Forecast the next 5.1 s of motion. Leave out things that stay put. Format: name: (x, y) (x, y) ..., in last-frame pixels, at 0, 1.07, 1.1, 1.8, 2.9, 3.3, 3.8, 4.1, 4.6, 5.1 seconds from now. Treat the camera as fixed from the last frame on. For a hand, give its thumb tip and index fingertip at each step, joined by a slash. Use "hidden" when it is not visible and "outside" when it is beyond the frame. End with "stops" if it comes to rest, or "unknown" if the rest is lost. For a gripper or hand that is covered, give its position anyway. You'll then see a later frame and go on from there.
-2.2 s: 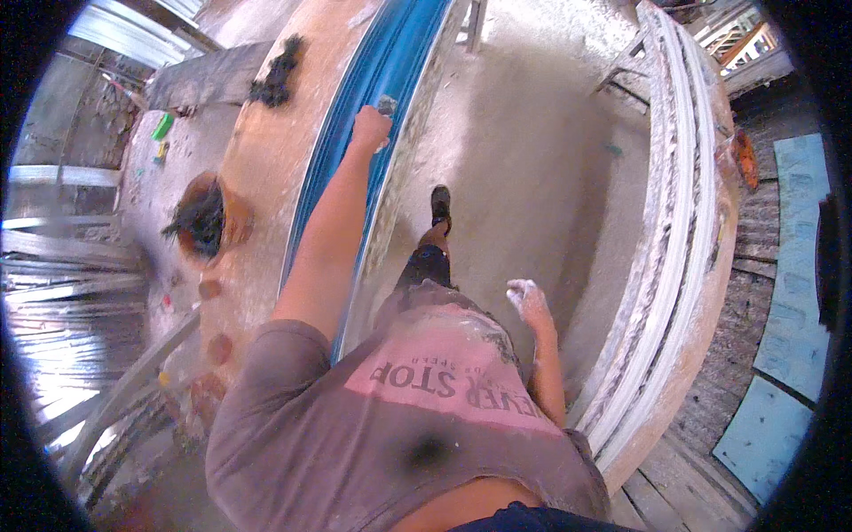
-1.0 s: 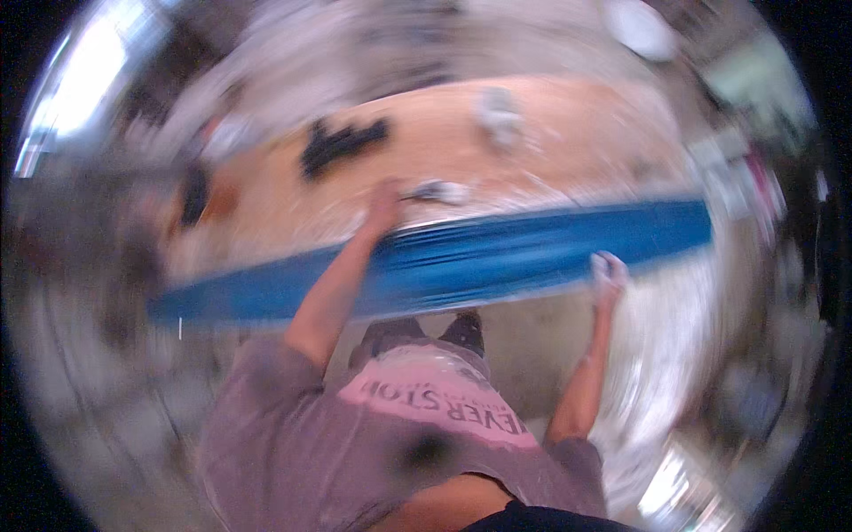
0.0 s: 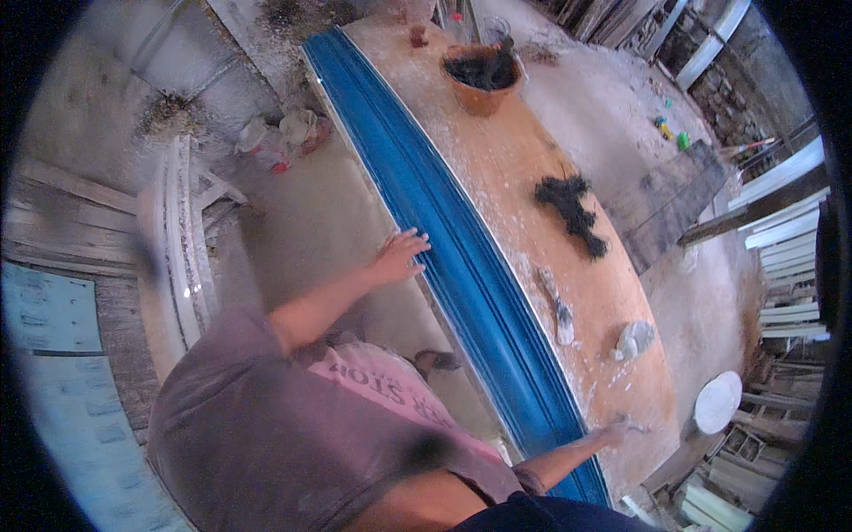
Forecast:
short dusty paintbrush: (635, 428) (351, 61) (349, 54) (361, 42) (361, 80) (324, 29) (310, 42) (298, 18) (323, 80) (329, 86)
left hand: (421, 269)/(427, 248) (274, 171)/(277, 166) (272, 163)/(276, 157) (298, 57)/(307, 58) (313, 114)/(315, 117) (291, 105)/(297, 108) (270, 125)/(274, 130) (282, 112)/(286, 116) (291, 61)/(292, 68) (349, 57)/(355, 57)
right hand: (626, 413)/(627, 415) (370, 72)/(375, 76) (362, 64)/(367, 67) (381, 64)/(388, 67) (386, 89)/(390, 102) (336, 33)/(343, 36) (330, 57)/(335, 58) (299, 24)/(306, 26) (350, 99)/(355, 106) (345, 116)/(352, 115)

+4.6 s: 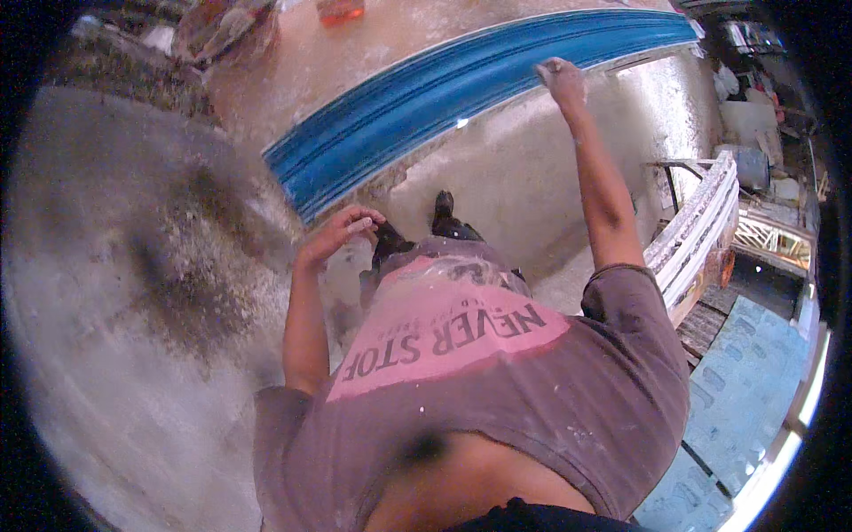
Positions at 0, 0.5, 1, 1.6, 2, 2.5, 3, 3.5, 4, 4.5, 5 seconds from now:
short dusty paintbrush: (546, 73) (518, 83) (445, 74) (502, 33) (614, 16) (598, 17) (600, 2) (642, 23) (584, 60) (569, 57) (622, 30)
left hand: (370, 222)/(377, 220) (376, 102)/(373, 97) (396, 93)/(381, 85) (400, 101)/(386, 93) (494, 53)/(486, 40) (543, 42)/(534, 30) (542, 37)/(535, 29) (518, 53)/(508, 47) (495, 64)/(483, 58) (478, 63)/(467, 54) (543, 27)/(533, 17)
right hand: (523, 67)/(525, 66) (526, 84)/(520, 78) (451, 68)/(447, 68) (518, 30)/(514, 29) (608, 14)/(608, 15) (603, 18)/(599, 18) (603, 7)/(598, 6) (628, 19)/(629, 19) (597, 61)/(588, 60) (577, 53)/(573, 50) (630, 40)/(626, 39)

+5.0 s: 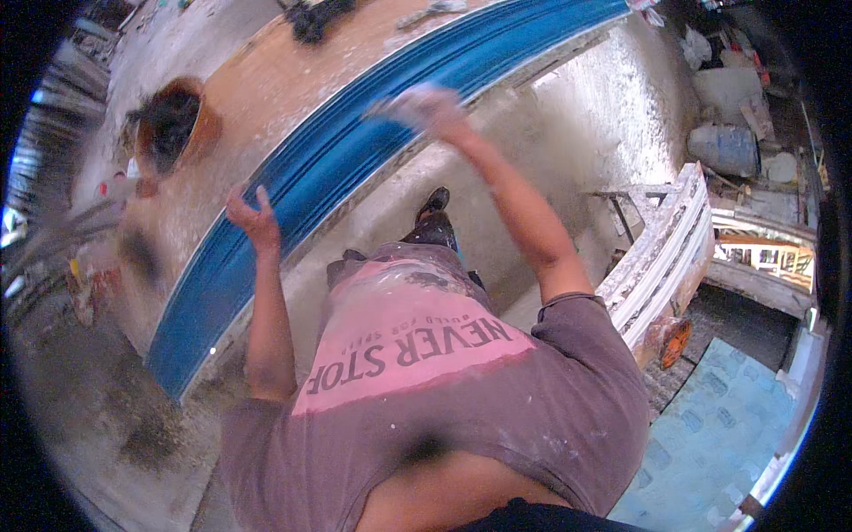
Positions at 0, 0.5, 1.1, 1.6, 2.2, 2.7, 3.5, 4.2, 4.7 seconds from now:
short dusty paintbrush: (385, 108) (514, 25) (590, 14) (559, 28) (574, 8) (595, 8) outside (468, 29) outside
left hand: (262, 189)/(247, 184) (345, 120)/(330, 111) (334, 133)/(323, 123) (324, 141)/(310, 140) (516, 44)/(510, 35) (547, 14)/(541, 5) (471, 63)/(456, 60) (487, 64)/(473, 61) (476, 50)/(449, 51)
right hand: (403, 117)/(400, 116) (506, 31)/(505, 30) (584, 16)/(584, 17) (568, 31)/(561, 31) outside/(577, 5) (605, 7)/(602, 7) outside (476, 27)/(472, 30) outside

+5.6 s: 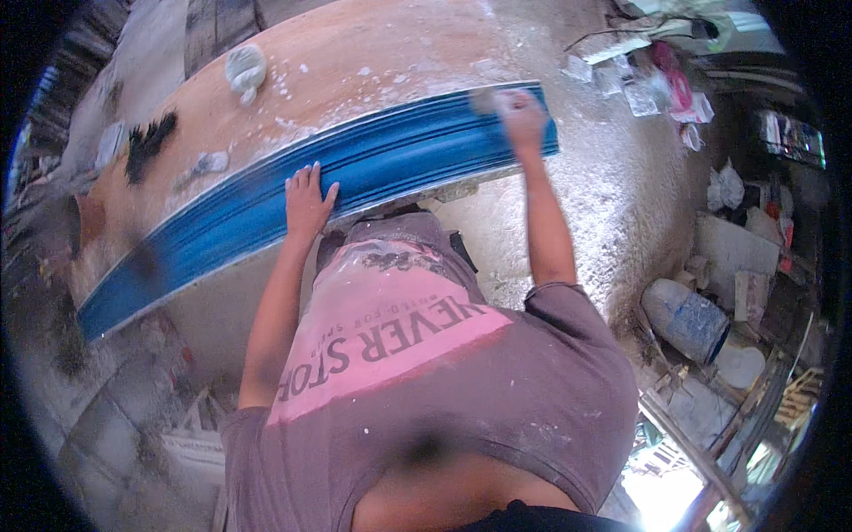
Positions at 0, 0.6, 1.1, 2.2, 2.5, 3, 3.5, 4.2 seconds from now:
short dusty paintbrush: (490, 101) (505, 115) (279, 155) (94, 329) (89, 337) (80, 356) (86, 347) hidden
left hand: (334, 186)/(314, 164) (323, 201)/(307, 183) (250, 271)/(239, 265) (235, 377)/(240, 378) (218, 370)/(222, 368) (164, 375)/(164, 371) (173, 377)/(172, 372) (164, 365)/(168, 365)
right hand: (503, 96)/(503, 94) (525, 107)/(527, 100) (324, 125)/(322, 119) (102, 310)/(104, 305) (94, 321)/(95, 317) (86, 338)/(86, 332) (95, 331)/(96, 326) (88, 327)/(87, 325)

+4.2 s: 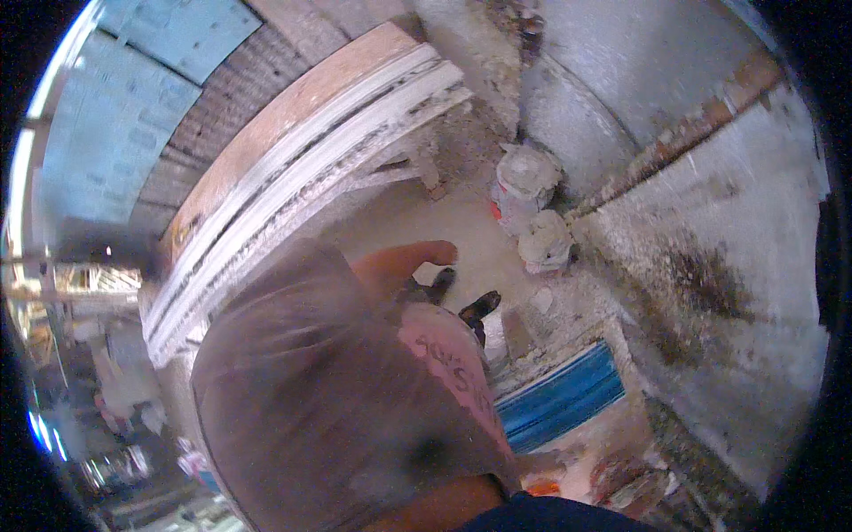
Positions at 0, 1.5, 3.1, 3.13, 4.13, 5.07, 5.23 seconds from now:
left hand: (450, 268)/(446, 264) (243, 365)/(242, 367) (166, 303)/(163, 300) (167, 303)/(163, 299) (147, 291)/(147, 288) stops
right hand: (615, 355)/(622, 352) (177, 294)/(174, 295) (161, 274)/(163, 266) (165, 275)/(167, 268) (158, 276)/(161, 272) (166, 265)/(171, 262) (174, 274)/(177, 269)

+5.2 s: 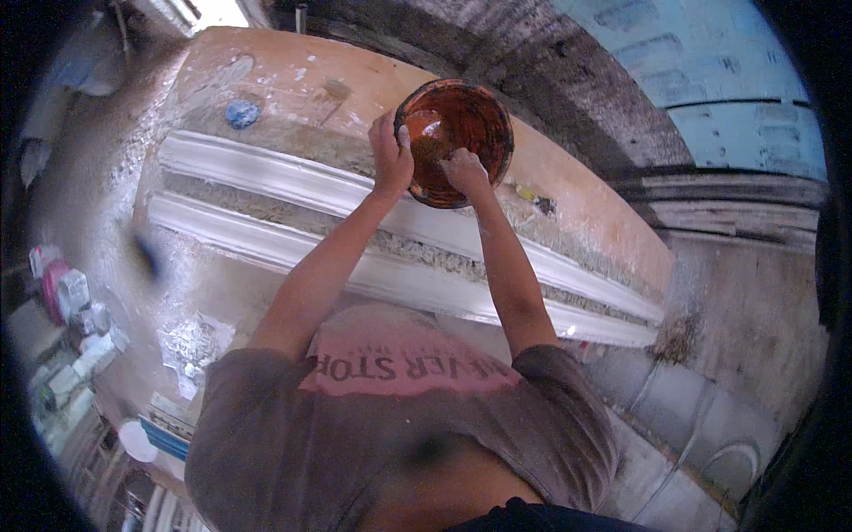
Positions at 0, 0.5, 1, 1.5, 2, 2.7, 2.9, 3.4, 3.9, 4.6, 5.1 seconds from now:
long paintbrush with yellow bristles: (434, 156) (489, 93) (386, 389) outside outside outside outside outside outside (166, 497) (111, 488)
left hand: (405, 128)/(395, 109) (378, 151)/(345, 134) (335, 403)/(323, 405) (427, 458)/(423, 459) (519, 457)/(519, 455) (471, 451)/(473, 445) (472, 440)/(472, 434) (404, 421)/(402, 419) (356, 316)/(355, 312) (296, 352)/(299, 348) (301, 343)/(302, 340)
right hand: (441, 167)/(450, 167) (488, 137)/(495, 128) (451, 102)/(455, 84) (348, 521)/(343, 515) (526, 530)/(526, 524) (521, 529)/(518, 525) outside/(502, 531) outside outside (154, 477)/(152, 472) (116, 467)/(115, 463)

